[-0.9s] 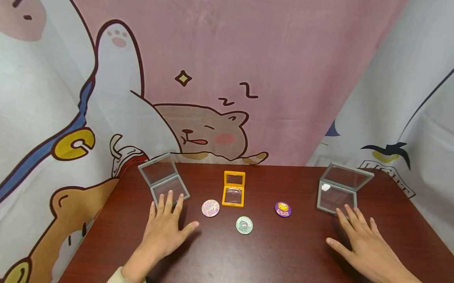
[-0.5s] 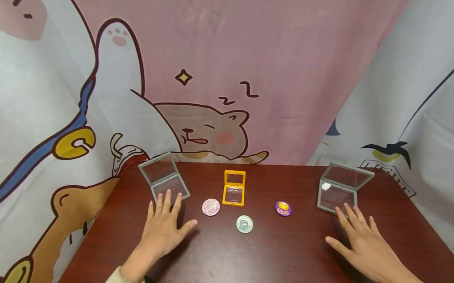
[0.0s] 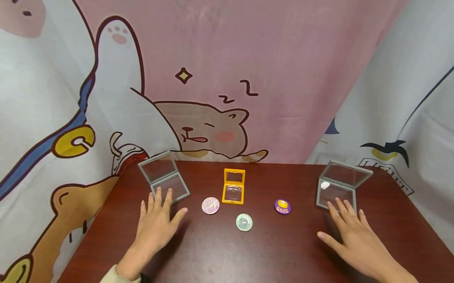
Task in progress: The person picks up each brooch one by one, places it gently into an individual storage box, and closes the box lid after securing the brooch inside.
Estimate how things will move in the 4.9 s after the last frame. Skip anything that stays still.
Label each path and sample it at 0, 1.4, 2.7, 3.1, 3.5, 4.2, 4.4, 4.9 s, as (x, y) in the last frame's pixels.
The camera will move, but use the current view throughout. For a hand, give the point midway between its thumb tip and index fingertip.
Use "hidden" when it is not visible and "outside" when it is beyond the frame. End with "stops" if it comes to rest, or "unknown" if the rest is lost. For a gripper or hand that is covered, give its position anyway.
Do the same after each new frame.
gray clear-window storage box: (165, 179) (165, 179) (165, 179) (164, 180) (164, 181) (164, 185) (165, 186) (166, 190)
left hand: (182, 199) (160, 206) (159, 205) (161, 205) (160, 206) (160, 209) (160, 210) (161, 216)
right hand: (330, 219) (270, 206) (220, 205) (212, 207) (213, 209) (215, 212) (216, 211) (214, 202)

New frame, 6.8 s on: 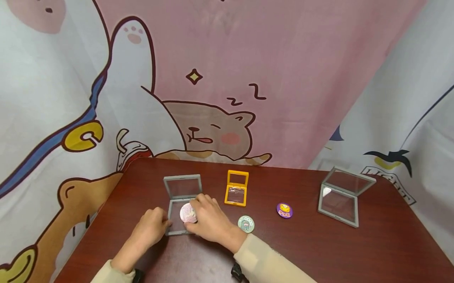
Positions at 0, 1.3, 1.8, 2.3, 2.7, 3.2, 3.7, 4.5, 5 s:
gray clear-window storage box: (184, 203) (188, 208) (187, 208) (188, 209) (187, 212) (186, 217) (186, 219) stops
right hand: (193, 216) (194, 211) (200, 190) (207, 185) (206, 191) (205, 203) (203, 217) (203, 234) (204, 236)

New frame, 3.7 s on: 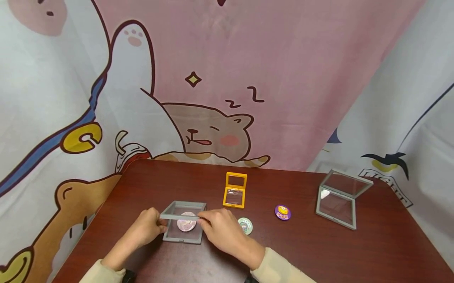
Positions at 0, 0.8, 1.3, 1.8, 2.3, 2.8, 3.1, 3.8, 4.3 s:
left hand: (169, 231) (165, 233) (169, 233) (167, 239) (167, 239) (166, 239) (167, 239) (167, 228) (189, 213)
right hand: (202, 219) (201, 236) (202, 238) (203, 239) (202, 240) (215, 230) (229, 227) (244, 229) (247, 231)

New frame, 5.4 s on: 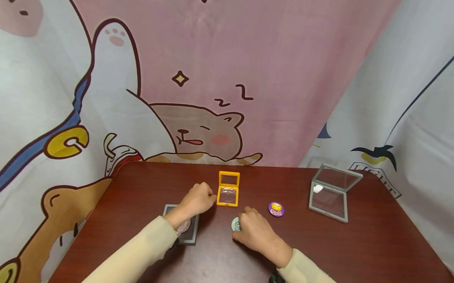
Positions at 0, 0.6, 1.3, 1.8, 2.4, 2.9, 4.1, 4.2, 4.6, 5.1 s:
small orange storage box: (228, 189) (228, 189) (228, 194) (228, 199) (230, 207) (232, 214) (233, 224) stops
green round brooch: (238, 225) (242, 218) (249, 214) (252, 212) (251, 213) (247, 216) (233, 229) stops
left hand: (217, 200) (220, 199) (220, 207) (221, 211) (222, 220) (224, 226) (225, 238) stops
right hand: (245, 233) (248, 226) (252, 218) (254, 214) (253, 215) (249, 218) (237, 232) stops

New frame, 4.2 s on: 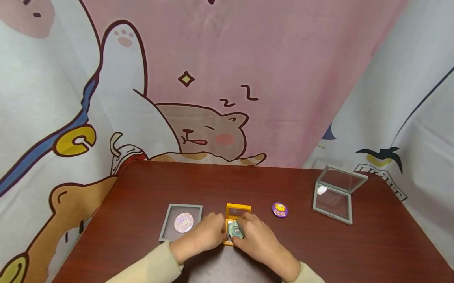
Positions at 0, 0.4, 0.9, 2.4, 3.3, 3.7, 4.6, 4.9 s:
left hand: (228, 238) (228, 238) (229, 240) (229, 242) (227, 243) (228, 247) stops
right hand: (241, 233) (241, 234) (242, 233) (254, 217) (252, 231) (250, 235) (250, 240) (250, 241)

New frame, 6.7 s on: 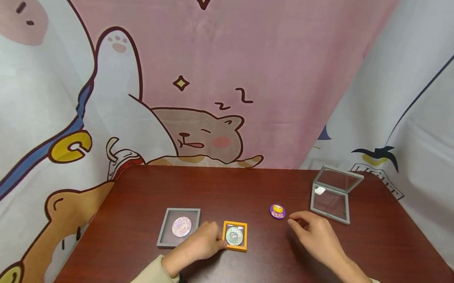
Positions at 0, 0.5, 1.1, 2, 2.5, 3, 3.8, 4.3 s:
left hand: (227, 250) (227, 250) (231, 234) (278, 207) (286, 208) (288, 211) (286, 219) (287, 213)
right hand: (294, 221) (322, 214) (343, 210) (353, 216) (353, 216) (353, 216) (350, 217) (346, 219)

